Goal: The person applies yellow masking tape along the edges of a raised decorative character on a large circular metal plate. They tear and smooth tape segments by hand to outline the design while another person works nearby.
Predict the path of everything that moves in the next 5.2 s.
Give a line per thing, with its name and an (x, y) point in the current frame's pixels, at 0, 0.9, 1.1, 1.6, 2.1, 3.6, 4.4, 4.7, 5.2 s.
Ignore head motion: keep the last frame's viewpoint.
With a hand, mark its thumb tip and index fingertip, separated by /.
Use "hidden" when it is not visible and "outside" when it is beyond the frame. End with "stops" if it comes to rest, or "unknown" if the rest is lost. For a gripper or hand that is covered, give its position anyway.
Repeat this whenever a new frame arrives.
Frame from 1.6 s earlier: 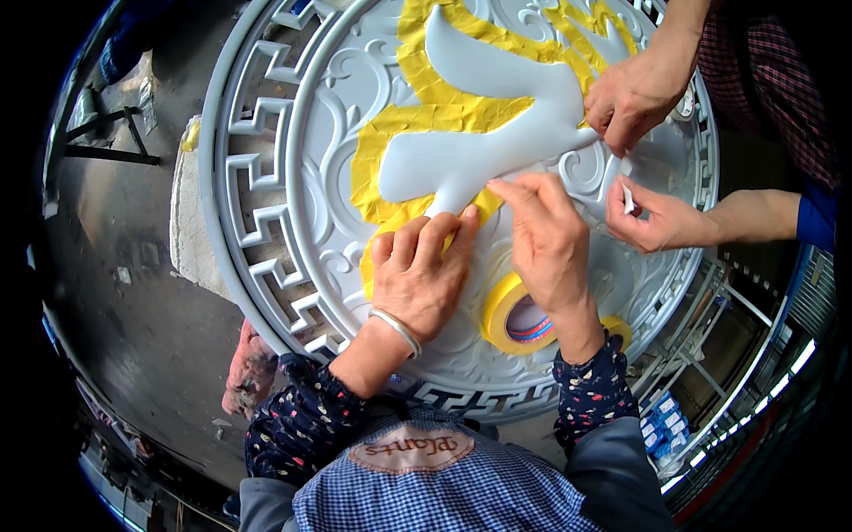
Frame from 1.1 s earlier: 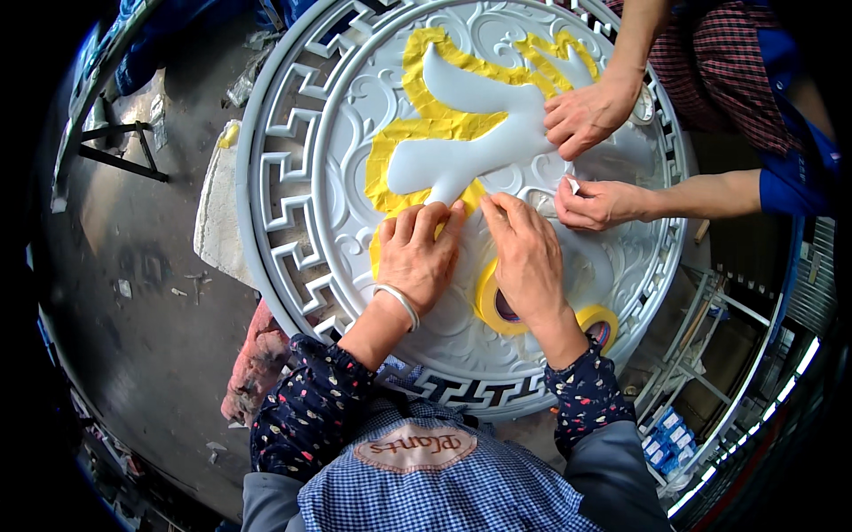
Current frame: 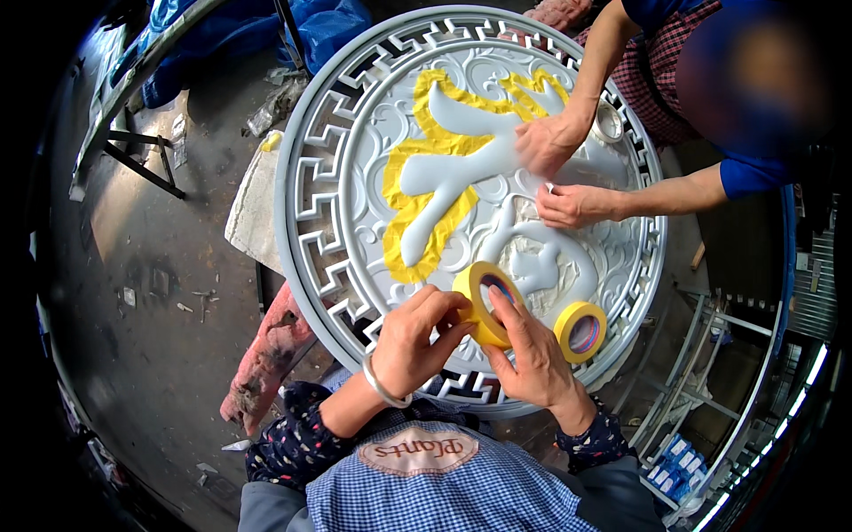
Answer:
large yellow masking tape roll: (489, 303) (501, 295) (505, 284) (518, 281) (500, 273) (488, 287) stops
short piece of yellow tape: hidden hidden hidden (390, 253) (431, 267) (484, 208) (480, 197) (481, 196) (482, 225)
left hand: (465, 329)/(467, 309) (460, 332)/(462, 319) (465, 324)/(463, 315) (401, 255)/(400, 245) (439, 280)/(434, 253) (445, 234)/(450, 207) (450, 238)/(469, 199) (451, 236)/(467, 196) (472, 234)/(464, 226)
right hand: (485, 345)/(490, 284) (478, 330)/(474, 314) (481, 324)/(473, 307) (498, 319)/(485, 296) (474, 318)/(464, 268) (494, 203)/(500, 211) (488, 196)/(497, 197) (490, 194)/(498, 197) (487, 221)/(498, 219)

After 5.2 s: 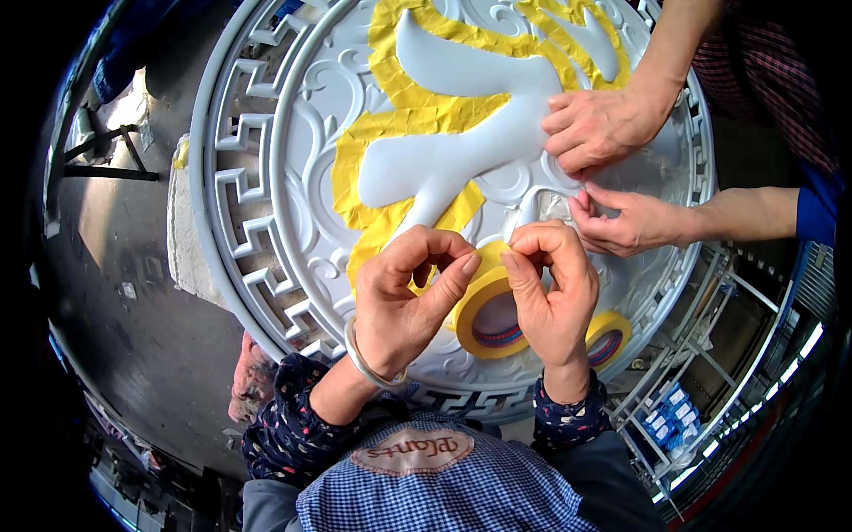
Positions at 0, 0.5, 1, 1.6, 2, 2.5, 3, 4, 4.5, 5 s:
short piece of yellow tape: (491, 255) (482, 276) (472, 277) (483, 292) (501, 271) (474, 278) (483, 245) (479, 190) stops
small scrap of yellow tape: hidden hidden hidden hidden (430, 243) (421, 219) (426, 192) hidden hidden hidden
left hand: (476, 269)/(464, 254) (465, 287)/(460, 278) (465, 286)/(458, 274) (469, 283)/(468, 276) (445, 270)/(418, 225) (467, 285)/(419, 212) (465, 249)/(416, 182) (463, 248)/(468, 237) (458, 249)/(464, 234) (458, 245)/(461, 231)
right hand: (500, 250)/(516, 246) (477, 274)/(494, 239) (473, 281)/(484, 272) (483, 297)/(489, 293) (500, 277)/(500, 259) (479, 282)/(494, 228) (491, 244)/(504, 243) (490, 192)/(504, 196) stops

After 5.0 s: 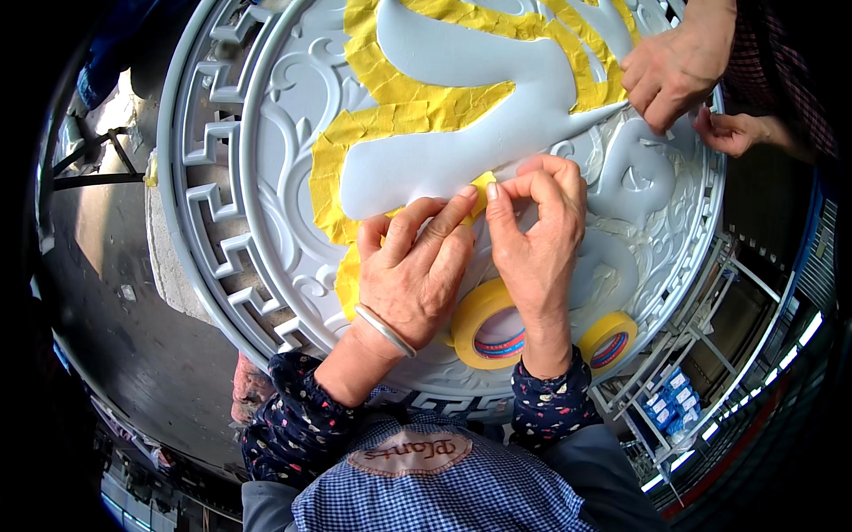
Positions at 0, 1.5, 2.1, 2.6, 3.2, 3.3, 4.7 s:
left hand: (455, 253)/(459, 239) (455, 252)/(458, 237) (456, 248)/(461, 234) (452, 238)/(454, 234) (400, 314)/(400, 301) (401, 320)/(406, 303) (437, 246)/(474, 197)
right hand: (490, 194)/(508, 199) (490, 190)/(512, 197) (492, 190)/(519, 189) (512, 237)/(484, 195) (516, 279)/(495, 253) (511, 288)/(495, 263) (506, 199)/(512, 207)

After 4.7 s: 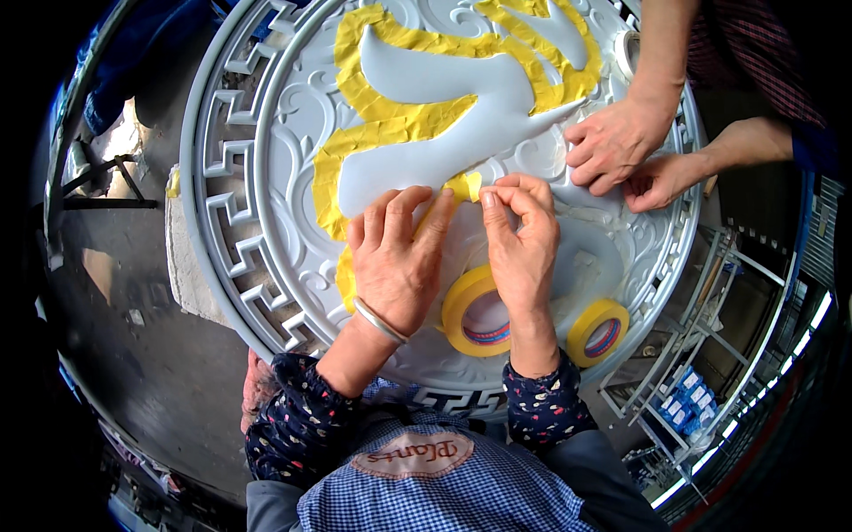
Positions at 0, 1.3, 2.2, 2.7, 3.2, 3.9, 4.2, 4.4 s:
left hand: (424, 243)/(451, 195) (429, 236)/(463, 185) (430, 226)/(463, 185) (430, 225)/(464, 184) (429, 225)/(465, 184) (432, 226)/(458, 182) (429, 225)/(458, 179) (430, 241)/(459, 200)
right hand: (481, 196)/(487, 203) (478, 191)/(478, 197) (477, 193)/(483, 194) (480, 210)/(481, 195) (500, 217)/(493, 206) (501, 227)/(479, 186) (508, 233)/(486, 204) (510, 293)/(506, 264)

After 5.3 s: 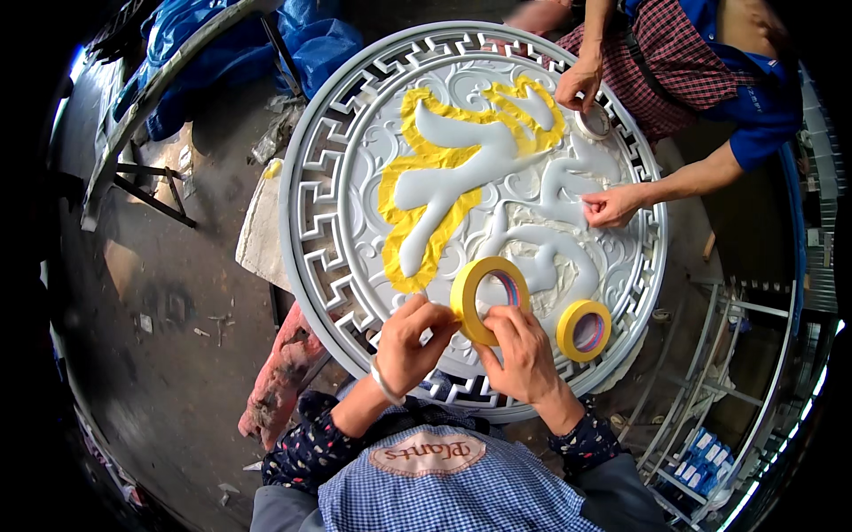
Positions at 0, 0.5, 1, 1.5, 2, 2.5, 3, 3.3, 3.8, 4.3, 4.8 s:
large yellow masking tape roll: (490, 299) (505, 309) (512, 310) (508, 296) (491, 302) stops
strip of yellow tape: hidden (448, 338) (469, 335) (466, 335) (430, 266) (450, 259) (476, 253) (499, 219) (487, 198) stops
left hand: (454, 329)/(452, 321) (431, 344)/(426, 316) (465, 349)/(460, 328) (463, 341)/(458, 333) (432, 273)/(428, 255) (460, 271)/(457, 251) (479, 265)/(465, 212) (452, 239)/(455, 206) (458, 233)/(476, 200) stops
right hand: (477, 343)/(484, 319) (477, 343)/(481, 332) (479, 340)/(485, 334) (480, 344)/(475, 332) (468, 338)/(452, 321) (480, 295)/(489, 267) (488, 248)/(488, 256) (507, 214)/(512, 219) (497, 199)/(502, 201) stops

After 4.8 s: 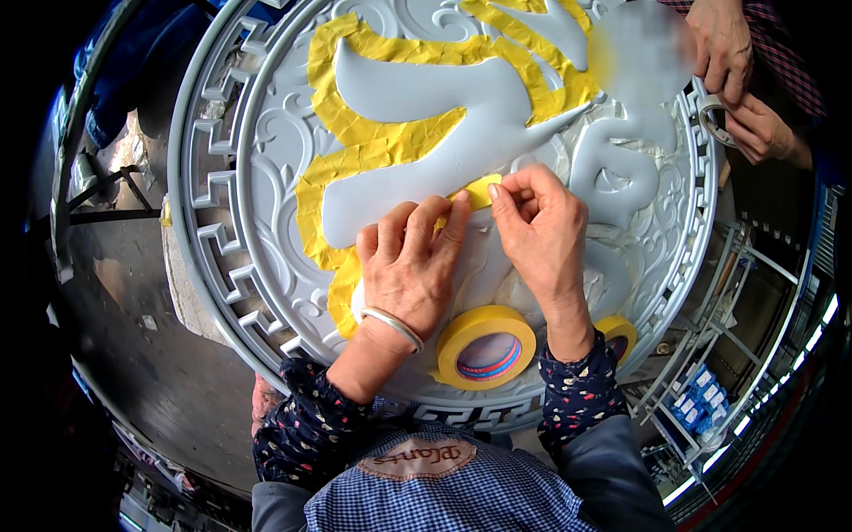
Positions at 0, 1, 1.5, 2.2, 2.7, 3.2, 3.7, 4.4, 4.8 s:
left hand: (439, 245)/(465, 197) (440, 247)/(466, 198) (448, 248)/(479, 194) (451, 238)/(487, 186) (452, 236)/(488, 183) (450, 232)/(493, 177) (446, 253)/(466, 194) (438, 255)/(463, 207) (426, 263)/(441, 218)
right hand: (492, 187)/(505, 191) (490, 188)/(511, 195) (491, 187)/(511, 194) (500, 185)/(516, 191) (508, 185)/(520, 173) (518, 179)/(521, 175) (506, 223)/(488, 178) (517, 222)/(498, 172) (522, 242)/(494, 210)

